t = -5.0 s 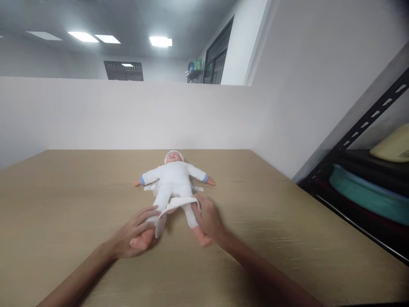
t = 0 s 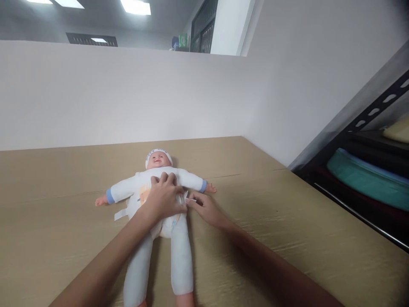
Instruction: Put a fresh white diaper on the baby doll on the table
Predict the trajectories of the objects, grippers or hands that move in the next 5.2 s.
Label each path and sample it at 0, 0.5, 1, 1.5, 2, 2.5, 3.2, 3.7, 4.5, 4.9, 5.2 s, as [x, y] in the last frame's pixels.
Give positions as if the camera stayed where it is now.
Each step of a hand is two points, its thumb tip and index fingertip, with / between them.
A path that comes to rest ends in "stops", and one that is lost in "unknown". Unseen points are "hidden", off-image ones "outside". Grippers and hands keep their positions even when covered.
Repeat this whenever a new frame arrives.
left hand: [186, 205]/[183, 195] [183, 202]/[177, 183] [172, 195]/[171, 180] [172, 188]/[172, 178] [162, 186]/[166, 174] [130, 188]/[133, 186] [127, 208]/[125, 213] [133, 200]/[131, 207] [122, 202]/[123, 211] [123, 208]/[123, 215] [123, 209]/[121, 215]
right hand: [186, 199]/[192, 207] [175, 182]/[181, 191] [166, 179]/[173, 189] [170, 176]/[171, 189] [172, 191]/[164, 192] [175, 198]/[163, 195] [136, 220]/[135, 220] [135, 220]/[139, 221] [142, 211]/[137, 190] [144, 206]/[139, 186] [145, 206]/[139, 188]

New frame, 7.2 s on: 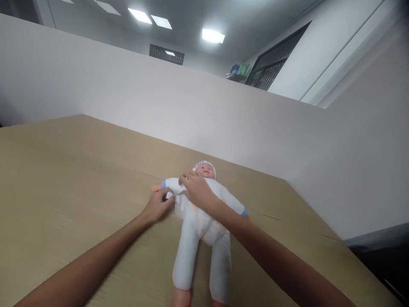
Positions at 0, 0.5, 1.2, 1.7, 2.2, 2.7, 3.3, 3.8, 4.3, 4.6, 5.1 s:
left hand: [174, 196]/[170, 202] [181, 197]/[176, 204] [190, 193]/[184, 203] [198, 193]/[190, 201] [198, 193]/[194, 200] [202, 193]/[193, 202] [203, 198]/[186, 199] [203, 211]/[191, 216] [192, 242]/[187, 236] [193, 240]/[190, 228] [196, 244]/[199, 235]
right hand: [183, 192]/[180, 189] [179, 214]/[184, 213] [193, 213]/[197, 190] [192, 215]/[199, 185] [191, 216]/[198, 186] [192, 215]/[198, 186] [192, 215]/[196, 187] [210, 249]/[206, 246] [220, 257]/[213, 252] [212, 258]/[211, 242] [210, 255]/[208, 239]

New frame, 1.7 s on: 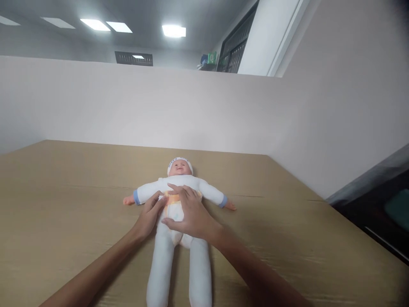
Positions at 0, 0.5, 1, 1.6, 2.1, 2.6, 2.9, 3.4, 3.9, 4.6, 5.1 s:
baby doll in white outfit: [180, 202] [180, 202] [180, 202] [180, 202] [180, 202] [180, 198] [180, 196] [179, 195] stops
left hand: [167, 195]/[163, 205] [168, 195]/[168, 203] [172, 195]/[166, 206] [176, 199]/[161, 204] [169, 215]/[162, 223] [167, 250]/[164, 245] [170, 248]/[168, 234] [173, 251]/[177, 240] [176, 241]/[171, 234] [165, 243]/[167, 233] [157, 239]/[166, 227]
right hand: [165, 221]/[167, 187] [164, 222]/[166, 188] [166, 221]/[166, 188] [166, 221]/[165, 190] [177, 256]/[173, 255] [199, 258]/[192, 255] [193, 261]/[191, 243] [190, 258]/[187, 241] [192, 254]/[185, 241] [192, 261]/[186, 245] [192, 261]/[185, 247]

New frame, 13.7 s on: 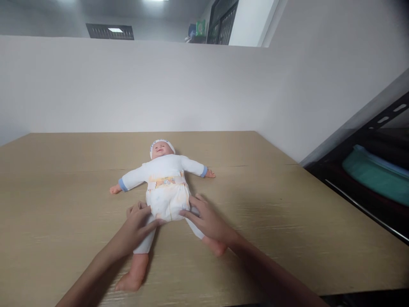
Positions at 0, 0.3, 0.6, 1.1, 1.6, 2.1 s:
left hand: [164, 218]/[160, 220] [162, 216]/[160, 218] [162, 216]/[159, 217] [160, 222]/[160, 216] [157, 224]/[158, 218] [162, 221]/[160, 218]
right hand: [179, 211]/[180, 210] [180, 209]/[179, 207] [181, 208]/[179, 205] [183, 220]/[184, 215] [180, 226]/[183, 217] [179, 218]/[182, 215]

